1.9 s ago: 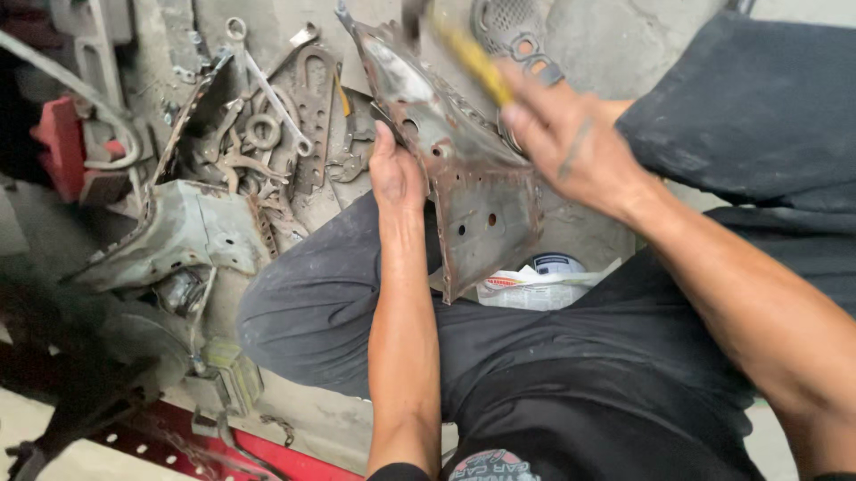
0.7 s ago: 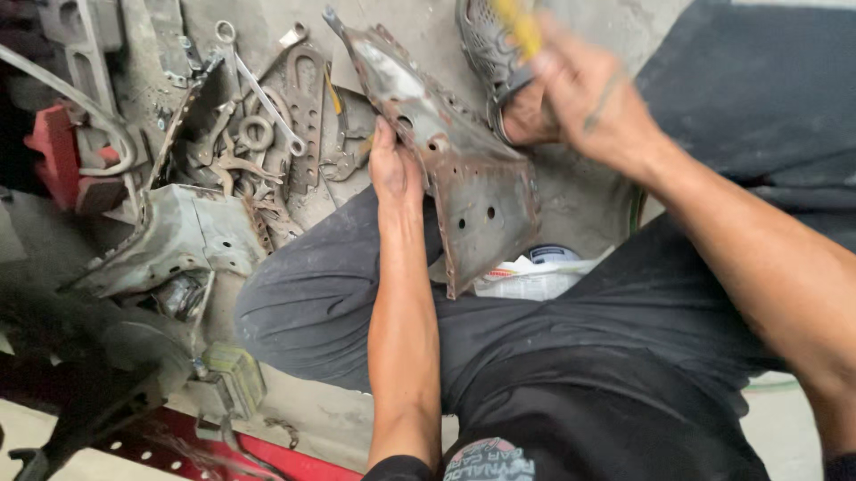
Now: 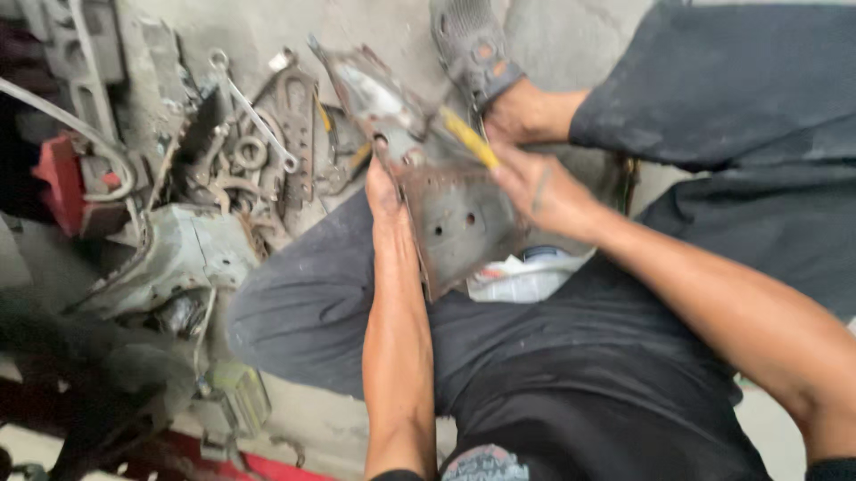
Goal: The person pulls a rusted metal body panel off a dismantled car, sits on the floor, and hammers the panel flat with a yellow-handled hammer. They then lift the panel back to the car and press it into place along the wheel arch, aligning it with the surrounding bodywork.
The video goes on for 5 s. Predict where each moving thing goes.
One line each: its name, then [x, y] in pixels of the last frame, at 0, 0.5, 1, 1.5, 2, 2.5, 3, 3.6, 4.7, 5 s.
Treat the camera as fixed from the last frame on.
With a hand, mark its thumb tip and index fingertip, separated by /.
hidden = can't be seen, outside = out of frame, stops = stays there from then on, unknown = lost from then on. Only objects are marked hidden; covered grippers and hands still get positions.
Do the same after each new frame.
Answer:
rusted grey metal body panel: [425, 167] [433, 173] [443, 173] [445, 173] [440, 174] [444, 177] [447, 174] [450, 173] [447, 174] [452, 168]
yellow-handled hammer: [465, 136] [472, 137] [502, 165] [507, 162] [521, 147] [522, 135] [534, 127] [658, 95] [495, 155] [688, 82]
small dark steel dolly block: hidden hidden [384, 153] [388, 152] hidden hidden hidden hidden [394, 159] [412, 154]
left hand: [381, 120]/[405, 102] [380, 127]/[398, 105] [387, 140]/[404, 117] [388, 145]/[401, 121] [380, 143]/[396, 123] [394, 142]/[411, 122] [388, 144]/[406, 123] [402, 143]/[414, 122] [395, 147]/[414, 134] [401, 146]/[412, 127]
right hand: [481, 156]/[471, 123] [494, 172]/[488, 135] [510, 198]/[511, 156] [517, 204]/[527, 155] [535, 197]/[527, 150] [546, 178]/[546, 129] [553, 189]/[547, 145] [597, 161]/[636, 103] [510, 200]/[501, 165] [591, 139]/[621, 86]

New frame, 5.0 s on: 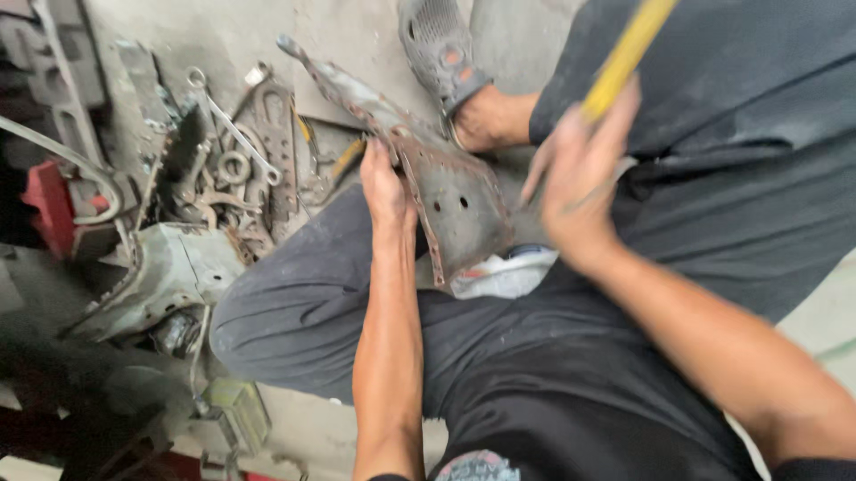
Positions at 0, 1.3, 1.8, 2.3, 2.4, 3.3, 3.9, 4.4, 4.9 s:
rusted grey metal body panel: [423, 158] [423, 158] [414, 163] [256, 276] [256, 276] [348, 166] [453, 148] [357, 172] [321, 246]
yellow-handled hammer: [629, 51] [461, 155] [460, 133] [429, 87] [450, 56] [461, 4] stops
small dark steel dolly block: [388, 150] hidden [376, 126] [433, 135] [489, 136] [524, 10] stops
left hand: [375, 142]/[385, 123] [367, 135]/[381, 112] [382, 125]/[393, 103] [434, 178]/[406, 111] [496, 226]/[432, 161] [457, 212]/[442, 180] [388, 159]/[371, 127] [127, 241]/[59, 244] [146, 358]/[162, 346]
right hand: [544, 114]/[571, 62] [483, 189]/[483, 164] [482, 183]/[483, 181] [476, 157]/[459, 106] [494, 136]/[478, 77] [488, 173]/[460, 129] [535, 109]/[528, 77] [533, 112]/[519, 77] [501, 166]/[477, 134]

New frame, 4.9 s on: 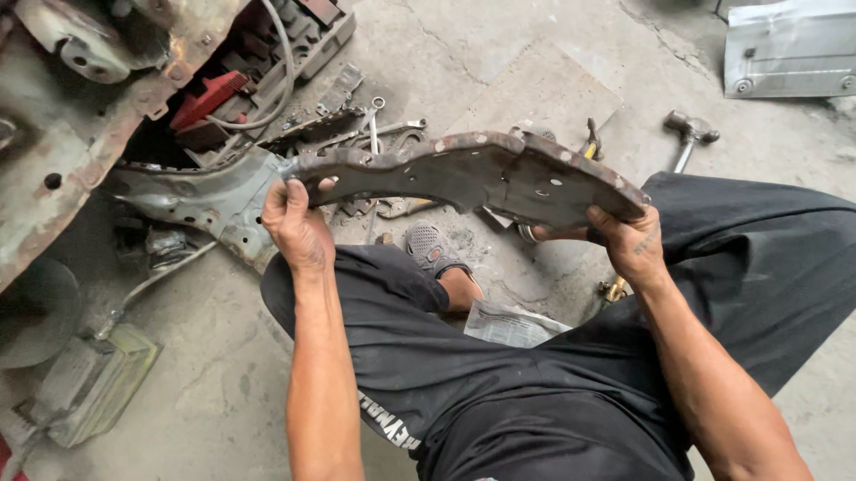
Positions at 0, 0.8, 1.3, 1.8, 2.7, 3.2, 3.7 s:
rusted grey metal body panel: [488, 176] [488, 184] [491, 174] [485, 159] [483, 183] [563, 113] [613, 102]
yellow-handled hammer: [590, 147] [590, 147] [590, 147] [590, 147] [618, 116] [681, 71] [721, 77]
left hand: [293, 182]/[303, 186] [341, 137]/[331, 144] [392, 104]/[382, 122] [418, 82]/[404, 94] [432, 93]/[427, 99] [532, 29]/[519, 34] [569, 35]/[568, 14]
right hand: [593, 213]/[590, 188] [574, 154]/[571, 143] [562, 168]/[560, 161] [656, 173]/[653, 158] [580, 205]/[587, 204] [631, 162]/[645, 157] [686, 152]/[701, 150]

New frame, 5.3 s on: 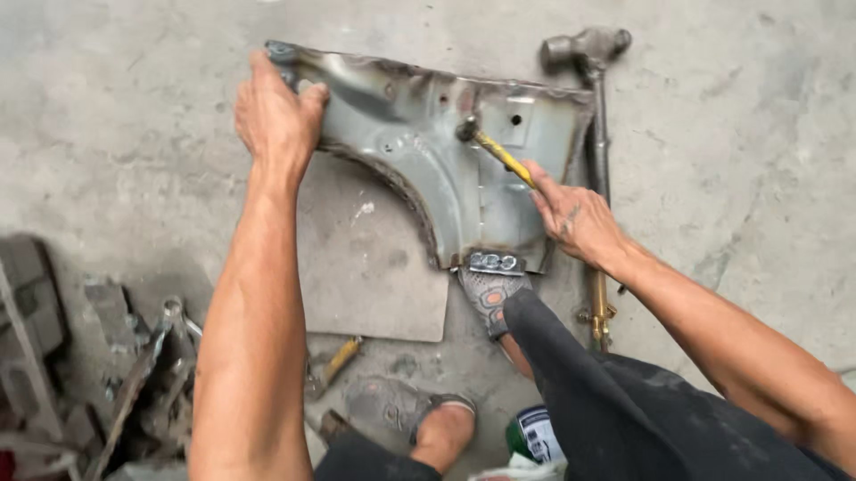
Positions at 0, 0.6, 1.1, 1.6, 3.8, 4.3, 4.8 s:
rusted grey metal body panel: [455, 147] [453, 148] [452, 148] [451, 147] hidden hidden [411, 143]
yellow-handled hammer: [506, 158] [533, 161] [522, 179] [540, 178] [467, 185] [490, 143] [495, 146]
left hand: [334, 78]/[270, 42] [335, 91]/[295, 57] unknown
right hand: [526, 195]/[518, 151] [550, 197]/[542, 154] [546, 208]/[538, 171] [554, 201]/[551, 164] [513, 207]/[489, 166] [536, 174]/[526, 137] [526, 170]/[518, 125]

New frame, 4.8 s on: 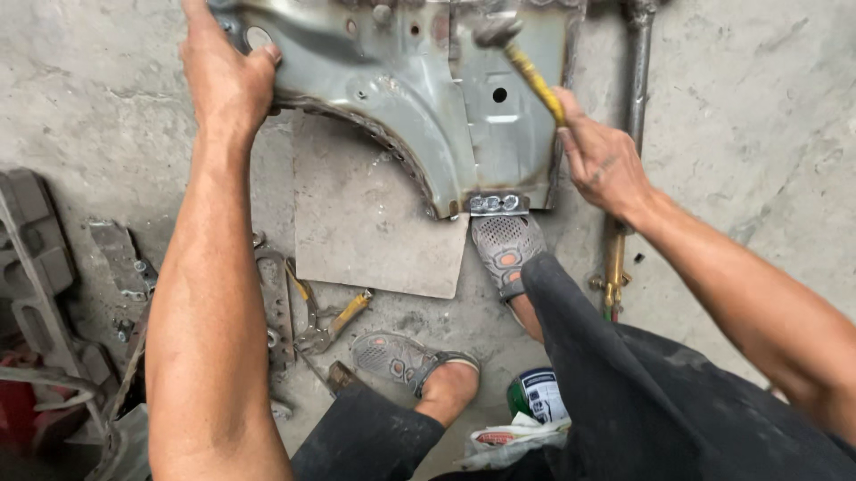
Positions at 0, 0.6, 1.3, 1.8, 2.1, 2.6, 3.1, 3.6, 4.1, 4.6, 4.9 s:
rusted grey metal body panel: [435, 80] [431, 79] [428, 80] [426, 80] [430, 81] [434, 83] [444, 76] [453, 79] [451, 74] [458, 76] [461, 71]
yellow-handled hammer: [535, 80] [539, 13] [547, 53] [497, 26] [495, 48] [492, 43] [489, 57] [499, 57] [581, 63] [664, 53] [664, 53]
left hand: [283, 13]/outside [282, 18]/outside [283, 16]/outside [278, 14]/outside [287, 22]/outside [283, 32]/outside [291, 43]/[236, 7] [301, 66]/[256, 40] [307, 109]/[278, 97] [303, 155]/[276, 147] [361, 235]/[320, 216]
right hand: [558, 119]/[555, 66] [561, 58]/[557, 8] [549, 70]/[545, 42] [531, 69]/[521, 22] [533, 89]/[524, 48] [528, 79]/[520, 35] [528, 101]/[519, 61] [539, 102]/[530, 67] [605, 115]/[595, 106] [665, 79]/[696, 38] [582, 75]/[589, 58]

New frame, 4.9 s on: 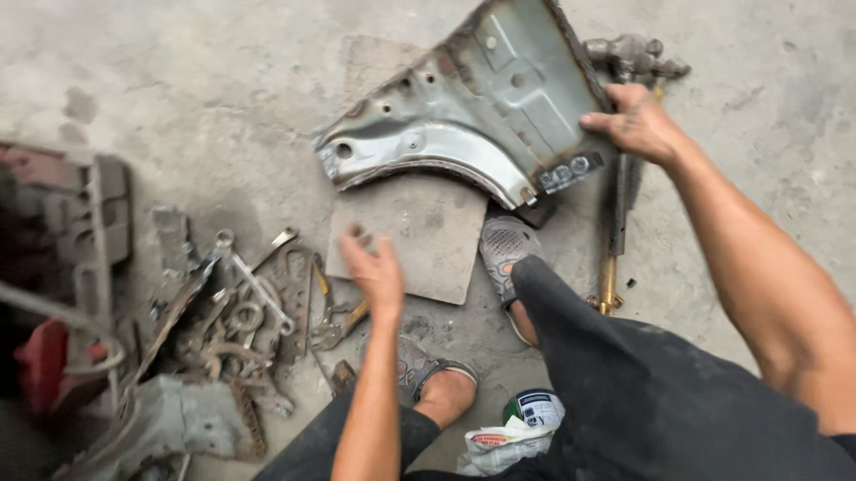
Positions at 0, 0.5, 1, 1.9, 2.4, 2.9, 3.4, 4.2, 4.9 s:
rusted grey metal body panel: [479, 110] [442, 193] outside outside outside outside outside outside outside
left hand: [384, 233]/[352, 214] [459, 267]/[395, 237] outside unknown
right hand: [575, 118]/[582, 107] [515, 187]/[513, 185] outside/[352, 389] outside outside outside outside outside outside

